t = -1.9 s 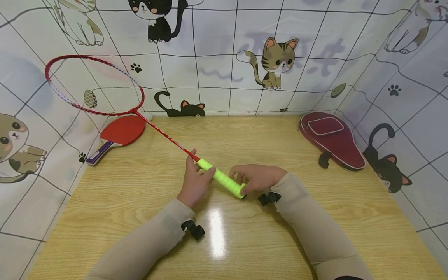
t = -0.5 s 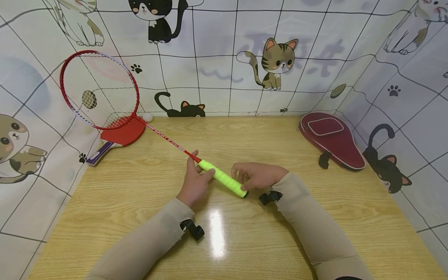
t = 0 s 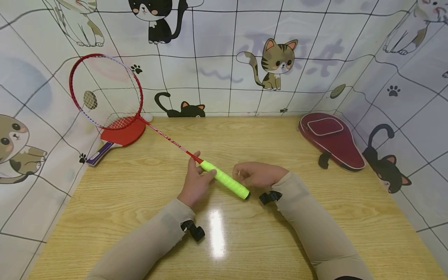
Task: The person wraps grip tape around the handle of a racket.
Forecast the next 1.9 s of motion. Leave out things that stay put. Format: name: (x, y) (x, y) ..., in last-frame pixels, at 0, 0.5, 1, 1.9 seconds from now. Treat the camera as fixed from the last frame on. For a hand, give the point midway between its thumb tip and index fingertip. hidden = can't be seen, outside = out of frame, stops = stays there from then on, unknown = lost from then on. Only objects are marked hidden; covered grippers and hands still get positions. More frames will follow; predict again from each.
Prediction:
red badminton racket with neon yellow grip: (154, 128) (151, 130) (152, 131) (167, 139)
left hand: (210, 161) (210, 162) (212, 163) (184, 145)
right hand: (242, 183) (235, 178) (235, 181) (257, 184)

